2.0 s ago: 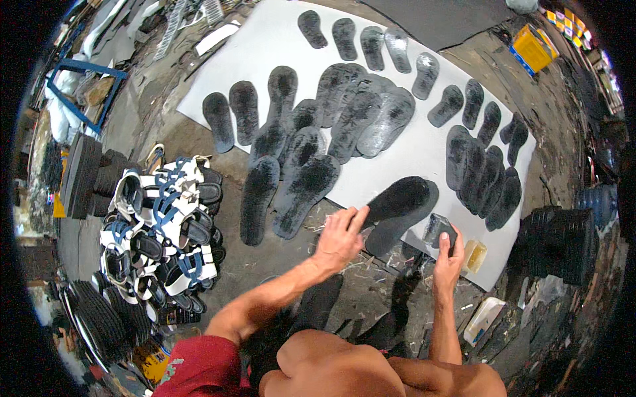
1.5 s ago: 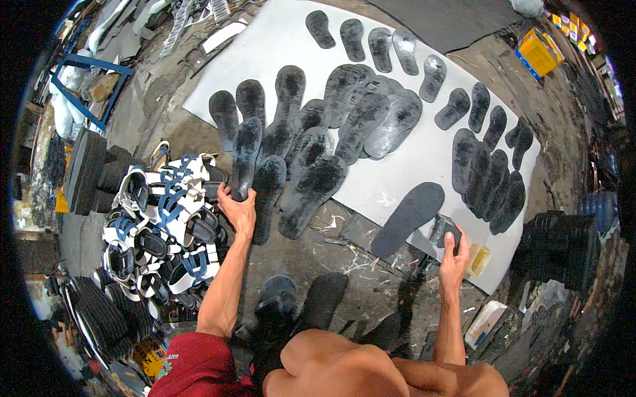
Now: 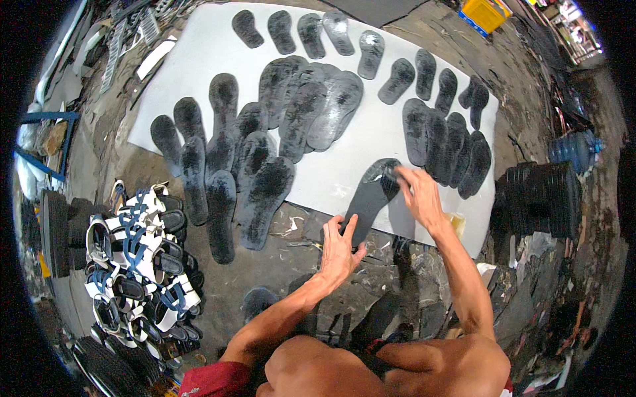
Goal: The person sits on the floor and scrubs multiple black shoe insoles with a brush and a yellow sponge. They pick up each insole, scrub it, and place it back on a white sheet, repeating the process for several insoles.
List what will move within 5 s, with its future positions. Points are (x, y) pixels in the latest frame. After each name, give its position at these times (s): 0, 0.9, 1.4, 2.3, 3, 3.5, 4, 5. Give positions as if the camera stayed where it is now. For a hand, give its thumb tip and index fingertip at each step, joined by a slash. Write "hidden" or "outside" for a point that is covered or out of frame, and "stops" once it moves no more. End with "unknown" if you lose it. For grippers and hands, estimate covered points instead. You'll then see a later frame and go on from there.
black shoe insole: (370, 201) (375, 202) (371, 203) (374, 202) (365, 186) (365, 186) (365, 186) (360, 204)
small dark scrubbing brush: (395, 174) (399, 167) (383, 171) (473, 222) (400, 175) (389, 189) (385, 169) (354, 263)
left hand: (362, 248)/(357, 216) (353, 251)/(346, 220) (350, 249)/(347, 219) (361, 248)/(345, 216) (350, 233)/(331, 205) (317, 264)/(306, 247) (304, 260)/(297, 244) (310, 246)/(303, 230)
right hand: (402, 183)/(398, 170) (397, 171)/(400, 158) (389, 178)/(387, 165) (472, 229)/(480, 216) (403, 182)/(405, 167) (392, 202)/(390, 184) (392, 185)/(388, 165) (359, 280)/(348, 262)

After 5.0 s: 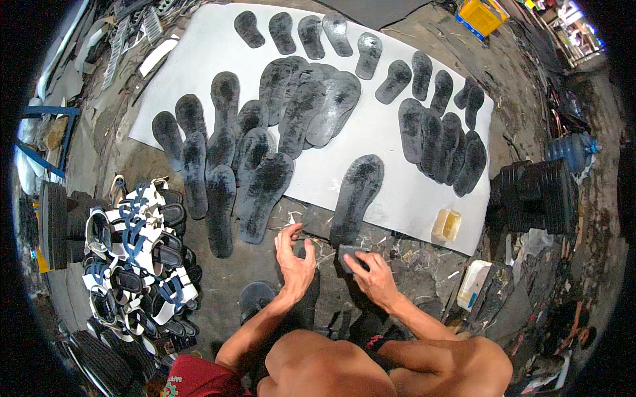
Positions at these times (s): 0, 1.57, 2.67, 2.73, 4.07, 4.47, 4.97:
black shoe insole: (356, 198) (250, 227) (245, 222) stops
small dark scrubbing brush: (351, 258) (418, 269) (445, 285) (431, 280) (441, 320) (463, 238) (460, 228)
dark square rubber piece: hidden hidden hidden hidden (433, 315) (457, 236) (453, 229)
left hand: (307, 241)/(300, 225) (264, 264)/(229, 246) (252, 256)/(250, 255) (250, 249)/(247, 247) (266, 250)/(265, 251) (264, 275)/(259, 257) (308, 354)/(304, 326)
right hand: (356, 275)/(345, 257) (414, 264)/(414, 243) (435, 277)/(448, 270) (430, 282)/(441, 275) (426, 321)/(435, 312) (462, 242)/(462, 235) (458, 240)/(463, 238)

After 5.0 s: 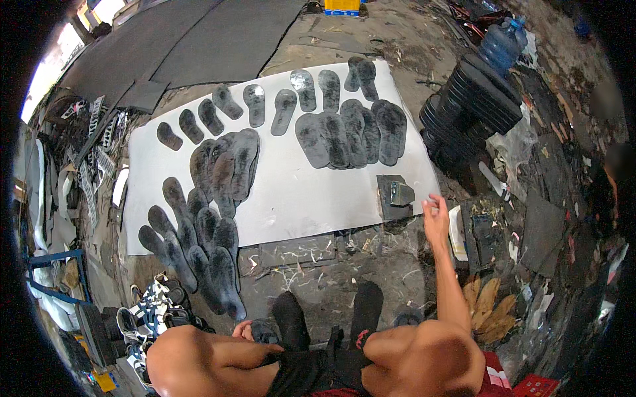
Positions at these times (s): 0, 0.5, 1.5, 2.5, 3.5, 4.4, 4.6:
small dark scrubbing brush: (400, 194) (400, 194) (400, 194) (400, 194) (436, 186) (449, 182) (449, 182)
dark square rubber piece: (393, 198) (393, 198) (393, 198) (404, 197) (425, 189) (442, 187) (442, 187)
small yellow plastic tub: (398, 199) (398, 199) (398, 199) (398, 199) (413, 187) hidden hidden
left hand: (273, 351)/(269, 330) (271, 326)/(267, 308) outside (320, 294)/(336, 294) (345, 299)/(363, 315) (307, 276)/(325, 264) (310, 251)/(324, 237)
right hand: (430, 205)/(437, 200) (383, 280)/(383, 280) (421, 285)/(427, 278) (407, 222)/(407, 221) (426, 204)/(420, 203) (407, 280)/(405, 277) (408, 255)/(400, 240)

